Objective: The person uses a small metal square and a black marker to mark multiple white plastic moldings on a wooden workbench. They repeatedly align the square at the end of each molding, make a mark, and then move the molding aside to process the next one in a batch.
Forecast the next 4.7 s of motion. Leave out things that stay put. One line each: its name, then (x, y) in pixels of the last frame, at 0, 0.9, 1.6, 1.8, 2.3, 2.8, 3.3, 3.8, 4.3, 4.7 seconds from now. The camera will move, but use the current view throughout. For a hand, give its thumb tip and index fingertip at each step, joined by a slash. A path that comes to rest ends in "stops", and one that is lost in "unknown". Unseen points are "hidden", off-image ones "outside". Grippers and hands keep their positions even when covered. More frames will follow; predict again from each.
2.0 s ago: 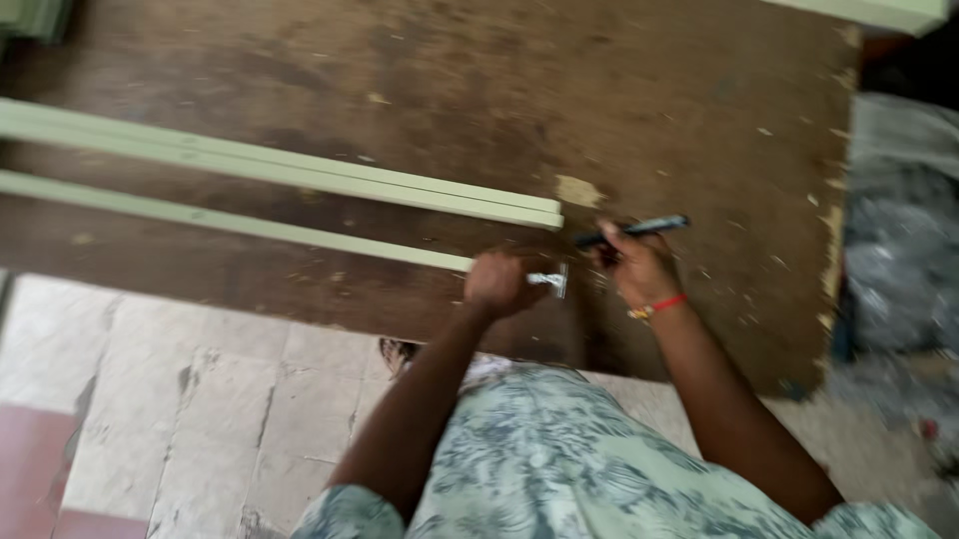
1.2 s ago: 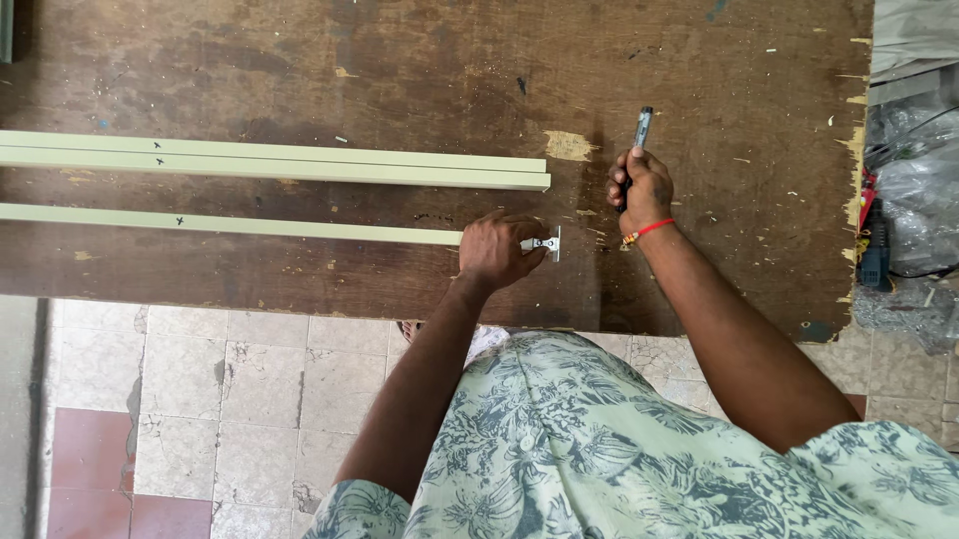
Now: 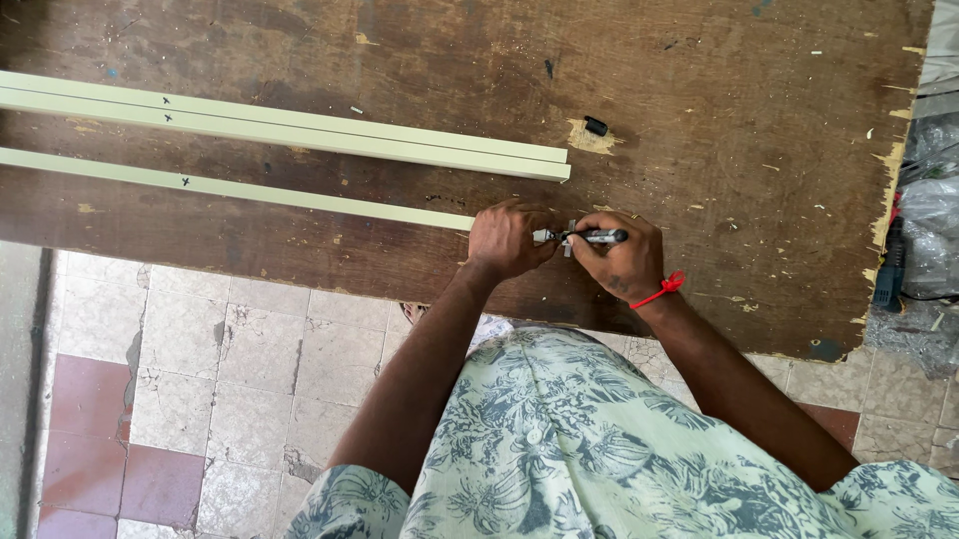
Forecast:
black marker: (596, 237) (592, 232) (617, 215) (623, 228) (628, 228) (609, 219) (605, 215) (594, 216) (594, 231) (602, 156)
small metal square: (556, 237) (559, 236) (584, 213) (597, 223) (565, 224) (563, 225) (560, 225) (546, 223) (569, 231) (574, 164)
white plastic molding: (270, 195) (257, 206) (274, 223) stops
white plastic molding: (285, 135) (285, 135) (274, 158) (286, 166) (274, 177) (266, 177) (262, 177) (254, 177) (258, 175) (259, 205)
left hand: (556, 244)/(556, 226) (550, 248)/(554, 214) (535, 228)/(544, 193) (553, 229)/(555, 202) (563, 234)/(558, 216) (562, 235)/(558, 218) (561, 235)/(557, 219) (553, 233)/(552, 217) (555, 246)/(555, 210) (539, 212)/(547, 183)
right hand: (574, 239)/(582, 229) (575, 234)/(581, 219) (587, 223)/(599, 204) (594, 234)/(604, 215) (606, 221)/(603, 217) (587, 218)/(594, 212) (582, 225)/(588, 214) (568, 226)/(579, 218) (584, 237)/(593, 220) (581, 175)/(593, 153)

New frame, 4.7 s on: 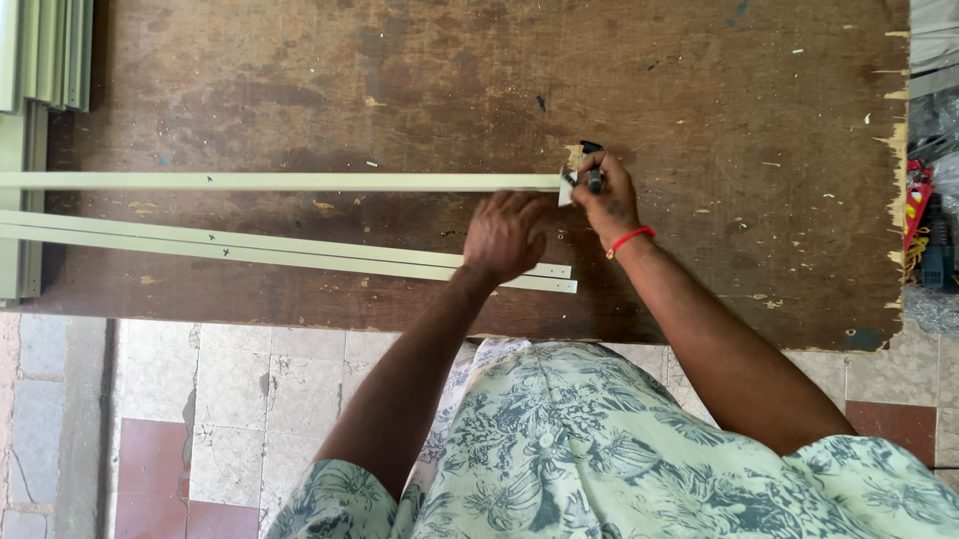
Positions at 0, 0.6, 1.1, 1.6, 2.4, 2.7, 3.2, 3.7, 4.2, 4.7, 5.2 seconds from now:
black marker: (593, 175) (569, 223) (592, 220) (581, 217) (603, 233) (606, 244) (599, 246) (612, 240) (589, 240) (585, 231) (586, 242)
small metal square: (568, 186) (547, 225) (552, 228) (548, 229) (577, 230) (583, 243) (565, 244) stops
white plastic molding: (282, 181) (274, 209) (267, 208) (259, 211) (280, 215) (288, 224) (300, 215) (296, 216) (288, 213) stops
left hand: (539, 234)/(544, 206) (547, 235)/(545, 217) (547, 234)/(545, 220) (544, 236)/(543, 223) (543, 234)/(532, 206) (521, 254)/(534, 227) (572, 271)/(573, 222) (569, 265)/(572, 228) (568, 266)/(562, 227) (568, 266)/(561, 230) (564, 265)/(568, 224)
right hand: (576, 195)/(584, 173) (562, 233)/(563, 208) (568, 221)/(571, 218) (564, 230)/(559, 216) (584, 240)/(592, 223) (593, 249)/(600, 233) (587, 254)/(587, 229) (582, 243)/(589, 236) (574, 251)/(571, 235) (564, 244)/(571, 233) (579, 240)/(582, 223)

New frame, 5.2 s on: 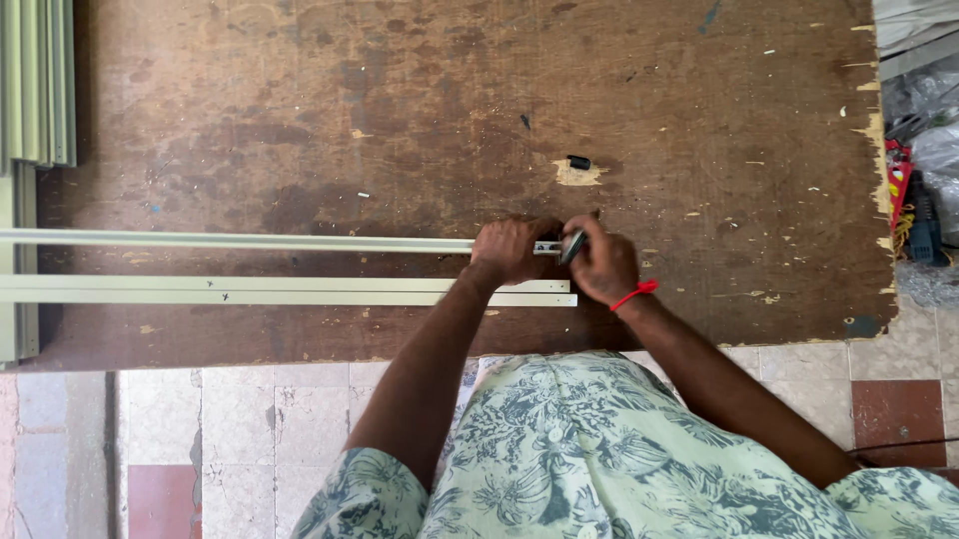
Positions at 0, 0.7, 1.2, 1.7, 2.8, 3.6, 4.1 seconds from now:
black marker: (574, 244) (611, 240) (641, 260) (607, 264) (600, 253) (571, 245) (592, 265)
small metal square: (548, 247) (591, 240) (617, 257) (584, 264) (556, 261) (547, 258) (567, 256)
white plastic molding: (285, 283) (285, 283) (284, 272) (286, 260) (287, 256) (277, 254) (276, 250)
white plastic molding: (277, 243) (272, 227) (273, 216) stops
left hand: (555, 269)/(556, 229) (500, 231)/(518, 212) (536, 273)/(526, 262) (519, 273)/(523, 250) (567, 285)/(553, 247) (557, 275)/(548, 247) (526, 260)/(539, 235)
right hand: (567, 243)/(568, 227) (600, 252)/(605, 235) (624, 268)/(634, 253) (597, 277)/(601, 259) (573, 255)/(579, 251) (557, 254)/(566, 249) (581, 264)/(587, 247)

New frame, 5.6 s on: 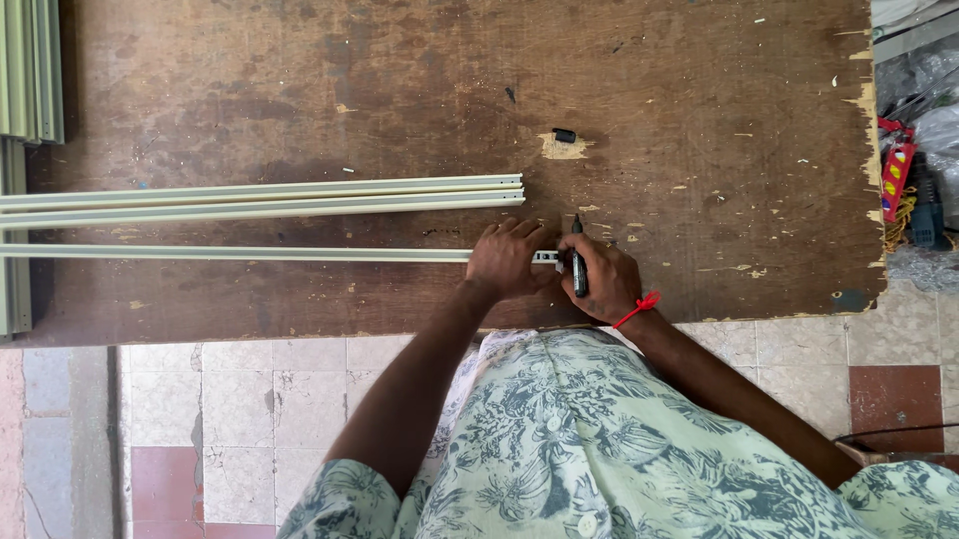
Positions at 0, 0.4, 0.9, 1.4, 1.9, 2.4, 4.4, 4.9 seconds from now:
black marker: (578, 259) (576, 256) (587, 253) (568, 253) (579, 234) (621, 253) (568, 106) (558, 211)
small metal square: (548, 258) (545, 256) (544, 258) (541, 261) (539, 260) (598, 246) hidden hidden
white plastic molding: (277, 253) (277, 257) (274, 256) (266, 258) (261, 257) (249, 244) (257, 61) (308, 260)
white plastic molding: (262, 210) (262, 210) (262, 210) (262, 210) (262, 210) (262, 210) (266, 48) (315, 241)
white plastic molding: (262, 192) (262, 192) (262, 192) (262, 192) (262, 192) (262, 192) (293, 23) (312, 228)
left hand: (551, 276)/(549, 231) (557, 275)/(551, 231) (557, 277)/(554, 237) (552, 279)/(540, 243) (550, 280)/(538, 245) (504, 242)/(509, 200) outside (127, 274)/(147, 229)
right hand: (568, 272)/(566, 245) (567, 261)/(568, 241) (564, 253)/(569, 249) (555, 261)/(551, 246) (550, 246)/(561, 241) (607, 255)/(615, 241) (522, 177)/(541, 95) (538, 247)/(537, 193)

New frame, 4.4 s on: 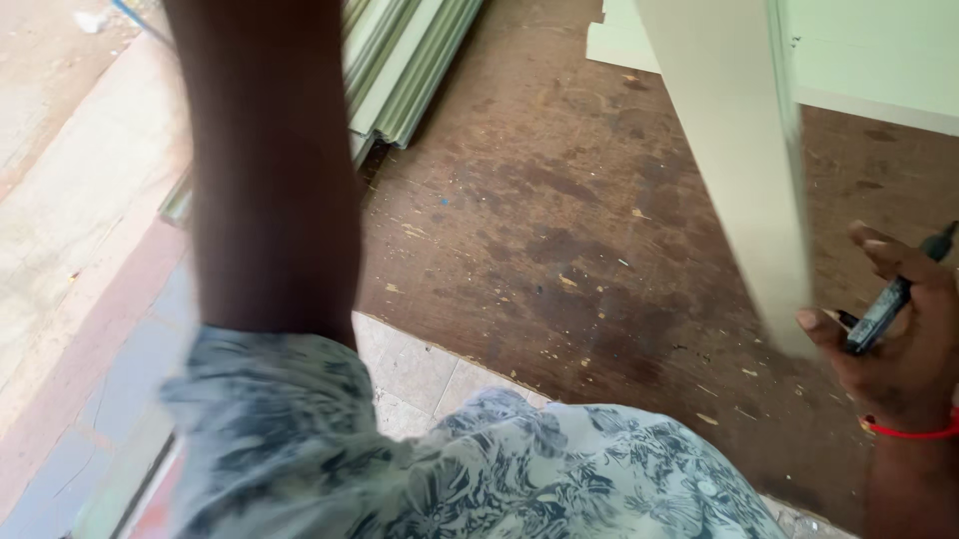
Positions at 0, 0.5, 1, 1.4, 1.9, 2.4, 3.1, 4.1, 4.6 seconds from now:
black marker: (896, 295) (767, 386) (754, 371) (957, 503) outside (839, 482) (859, 475) (814, 441) (834, 466)
small metal square: hidden hidden outside (935, 476) (958, 512) (835, 456) (796, 435) (776, 429) (839, 445)
white plastic molding: (716, 165) (546, 296) (508, 254) (543, 276) (558, 281) (562, 295) (552, 294) (548, 290) (542, 292)
white plastic molding: (742, 162) (549, 286) (513, 244) (548, 269) (557, 273) (550, 269) stops
white plastic molding: (769, 157) (552, 276) (518, 234) (558, 260) (569, 265) (559, 261) stops
left hand: (402, 29)/outside (427, 234)/(456, 216) (538, 295)/(523, 278) (710, 387)/(721, 377) (739, 392)/(743, 384) (770, 449)/(780, 410) (771, 445)/(776, 430) (760, 439)/(767, 425) (752, 451)/(764, 427)
right hand: (815, 325)/(869, 277) (727, 405)/(753, 360) (720, 375)/(748, 346) (931, 485)/(945, 473) outside/(957, 521) (823, 473)/(829, 458) (843, 451)/(841, 433) (792, 439)/(806, 434) (817, 457)/(835, 446)

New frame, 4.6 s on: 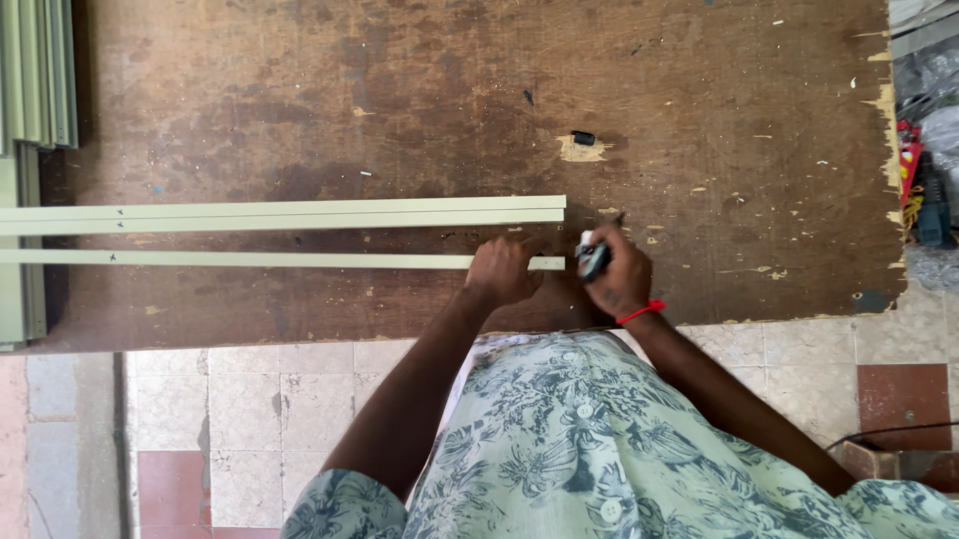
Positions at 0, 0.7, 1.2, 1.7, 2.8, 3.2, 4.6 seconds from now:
black marker: (598, 255) (597, 249) (616, 237) (586, 245) (596, 235) (613, 239) (577, 212)
small metal square: (584, 246) (584, 243) (554, 243) (548, 244) (553, 242) (589, 219) (535, 210)
white plastic molding: (282, 222) (292, 238) (288, 241) (283, 241) (280, 239) (282, 256) (321, 238)
white plastic molding: (282, 208) (282, 208) (282, 208) (282, 208) (282, 208) (282, 208) (315, 225)
left hand: (545, 277)/(547, 249) (548, 259)/(548, 229) (553, 256)/(551, 233) (546, 252)/(549, 235) (548, 255)/(545, 236) (549, 258)/(540, 242) (530, 230)/(529, 216)
right hand: (586, 254)/(592, 239) (582, 256)/(586, 234) (593, 232)/(585, 228) (568, 250)/(571, 238) (572, 228)/(573, 220) (593, 230)/(602, 212) (551, 210)/(557, 206)

